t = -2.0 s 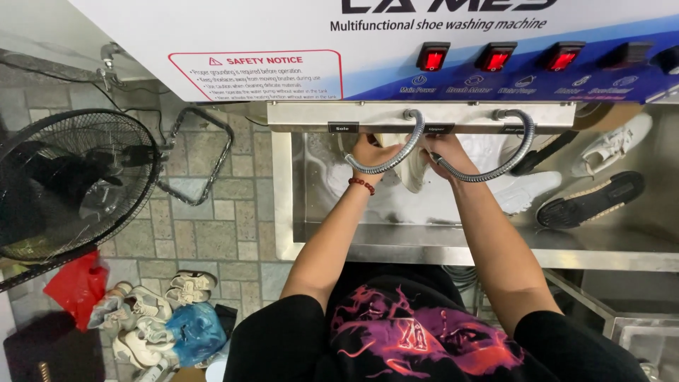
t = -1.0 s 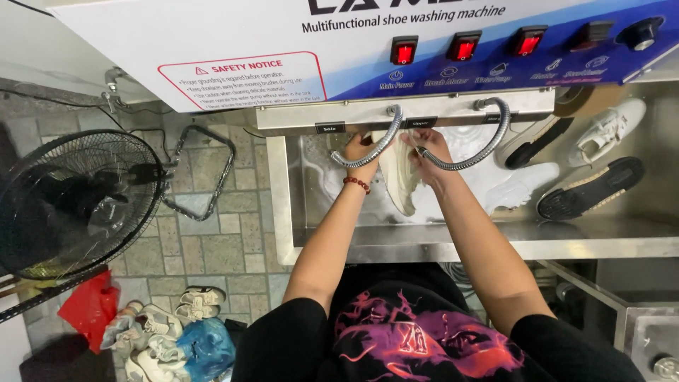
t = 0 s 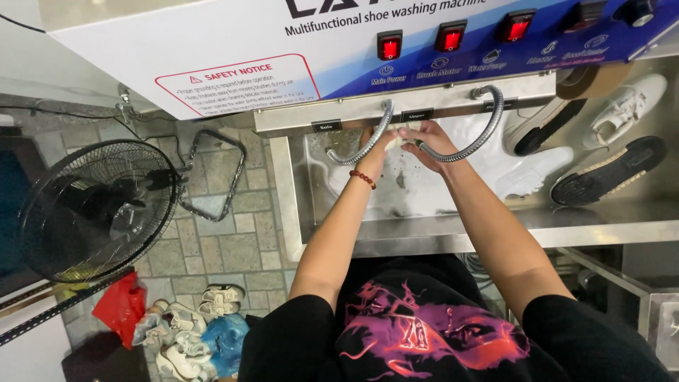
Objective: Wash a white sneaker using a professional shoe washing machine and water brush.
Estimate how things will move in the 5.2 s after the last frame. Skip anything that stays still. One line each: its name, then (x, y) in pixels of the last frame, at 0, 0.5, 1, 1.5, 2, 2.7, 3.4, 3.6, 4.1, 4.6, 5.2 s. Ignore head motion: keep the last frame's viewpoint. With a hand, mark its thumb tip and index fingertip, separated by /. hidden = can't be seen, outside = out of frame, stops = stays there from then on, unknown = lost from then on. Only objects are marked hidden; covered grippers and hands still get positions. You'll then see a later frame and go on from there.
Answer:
cream-white sneaker: (394, 141) (404, 134) (401, 135) (393, 145) (384, 159) (384, 169) (403, 158) (400, 160) (412, 152) (393, 138) (396, 127)
left hand: (395, 134)/(385, 122) (395, 131)/(383, 112) (385, 118)/(388, 109) (388, 163)/(383, 134) (366, 132)/(377, 131) (360, 156)/(370, 145) (389, 156)/(391, 145) (377, 163)/(384, 149) (379, 157)/(381, 156) (347, 115)/(359, 101) (330, 113)/(355, 91)
right hand: (403, 131)/(399, 127) (399, 146)/(396, 131) (400, 133)/(400, 119) (406, 163)/(401, 148) (397, 179)/(394, 163) (406, 183)/(428, 162) (411, 164)/(423, 144) (407, 181)/(420, 148) (420, 162)/(434, 131) (406, 129)/(405, 115) (414, 113)/(412, 106)

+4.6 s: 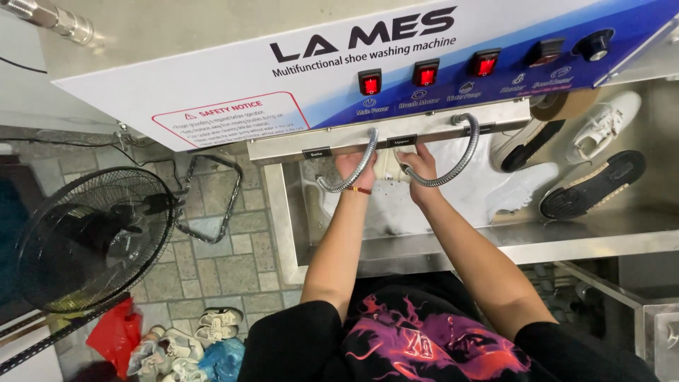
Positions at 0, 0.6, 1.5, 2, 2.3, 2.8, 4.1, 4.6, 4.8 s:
cream-white sneaker: (389, 162) (392, 152) (402, 155) (402, 169) (403, 170) (398, 160) (404, 177) (399, 187) (399, 188)
left hand: (344, 141)/(356, 127) (328, 140)/(351, 118) (330, 145)/(353, 119) (330, 160)/(368, 145) (367, 157)/(375, 155) (343, 145)/(362, 126) (373, 159)/(387, 152) (385, 184)/(393, 160) (385, 185)/(393, 160)
right hand: (402, 155)/(401, 141) (409, 139)/(407, 132) (419, 137)/(412, 128) (417, 168)/(416, 146) (420, 170)/(421, 146) (420, 146)/(413, 130) (419, 184)/(422, 158) (416, 210)/(422, 170) (406, 194)/(412, 168)

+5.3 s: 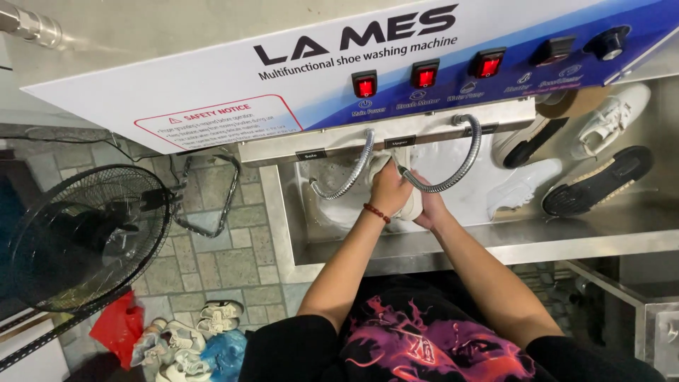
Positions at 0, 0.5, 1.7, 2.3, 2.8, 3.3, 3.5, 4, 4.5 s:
cream-white sneaker: (403, 185) (406, 187) (386, 193) (400, 161) (407, 152) (409, 158) (411, 156) (413, 157) (401, 168)
left hand: (413, 170)/(408, 159) (413, 164)/(404, 157) (379, 200)/(380, 170) (398, 172)/(395, 147) (390, 152)/(390, 144) (387, 156)/(386, 148) (391, 155)/(390, 151) (406, 159)/(402, 157) (389, 156)/(389, 146)
right hand: (414, 171)/(398, 172) (410, 162)/(399, 165) (397, 206)/(404, 181) (417, 147)/(407, 144) (418, 137)/(404, 137) (426, 142)/(411, 140) (430, 138)/(414, 139) (418, 156)/(413, 143) (405, 163)/(407, 146)

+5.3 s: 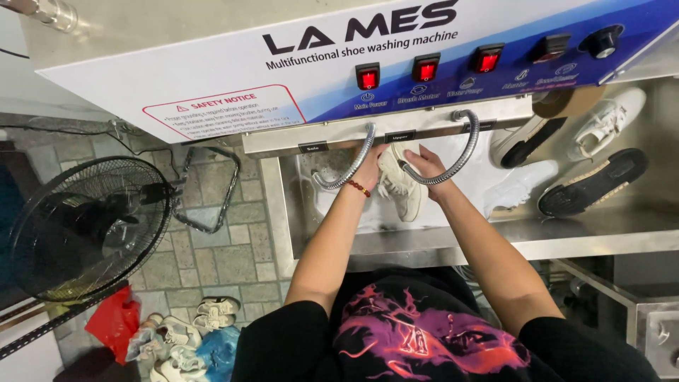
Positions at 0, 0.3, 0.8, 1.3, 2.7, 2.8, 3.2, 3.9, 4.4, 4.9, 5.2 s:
cream-white sneaker: (403, 180) (401, 186) (449, 180) (555, 139) (536, 130) (529, 129) (517, 133) (562, 141) (582, 143) (583, 141) (586, 137)
left hand: (384, 142)/(389, 138) (388, 150)/(388, 142) (428, 158)/(431, 147) (542, 118)/(533, 106) (506, 111)/(502, 102) (500, 112)/(497, 105) (485, 114)/(485, 109) (535, 124)/(534, 111) (569, 127)/(559, 107) (564, 120)/(559, 109) (567, 109)/(564, 103)
right hand: (407, 152)/(400, 147) (406, 171)/(405, 150) (464, 199)/(460, 161) (591, 146)/(563, 131) (574, 129)/(553, 117) (568, 129)/(550, 118) (551, 124)/(538, 121) (597, 168)/(587, 126) (600, 190)/(604, 140) (614, 178)/(587, 142) (620, 168)/(586, 140)

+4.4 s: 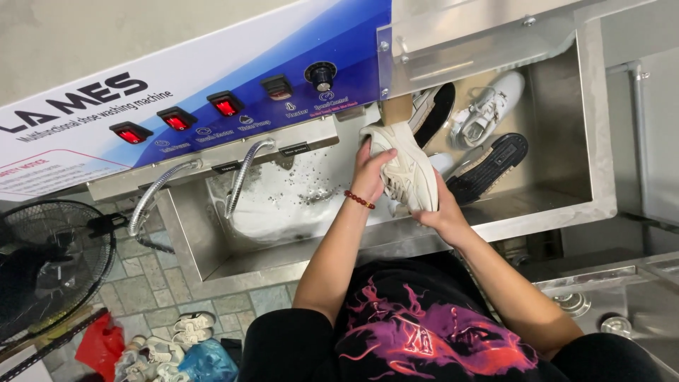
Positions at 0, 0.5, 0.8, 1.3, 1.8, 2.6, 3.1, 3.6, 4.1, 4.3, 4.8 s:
cream-white sneaker: (405, 167) (400, 166) (397, 164) (405, 170) (413, 179) (392, 176) (388, 172) (406, 150) (400, 151) (390, 157) (402, 152)
left hand: (394, 151)/(391, 130) (388, 145)/(386, 134) (385, 136)/(386, 129) (391, 151)/(391, 136) (403, 171)/(401, 152) (390, 183)/(391, 168) (408, 214)/(408, 202) (418, 178)/(416, 161) (415, 181)/(409, 166) (406, 185)/(403, 172) (401, 171)/(409, 168)
right hand: (416, 214)/(421, 163) (411, 206)/(403, 168) (409, 199)/(395, 167) (413, 215)/(412, 169) (422, 241)/(426, 185) (400, 203)/(397, 156) (424, 203)/(418, 166) (418, 168)/(414, 135) (410, 169)/(412, 140) (403, 180)/(405, 146) (411, 174)/(422, 146)

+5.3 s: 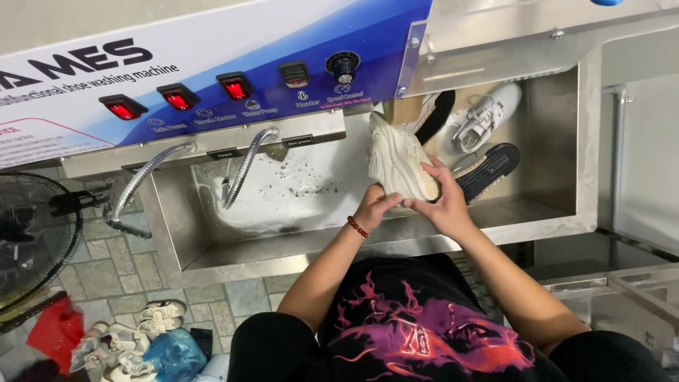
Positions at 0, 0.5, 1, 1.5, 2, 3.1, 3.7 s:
cream-white sneaker: (399, 161) (397, 143) (394, 136) (397, 138) (400, 139) (296, 216) (264, 211)
left hand: (397, 196)/(405, 191) (401, 148)/(405, 145) (406, 144)/(403, 137) (400, 140)/(394, 132) (396, 131)/(397, 129) (308, 255)/(304, 235) (246, 189)/(243, 180)
right hand: (406, 203)/(422, 165) (410, 165)/(421, 138) (409, 152)/(417, 138) (408, 149)/(413, 141) (403, 156)/(407, 136) (309, 215)/(300, 206) (259, 221)/(271, 198)

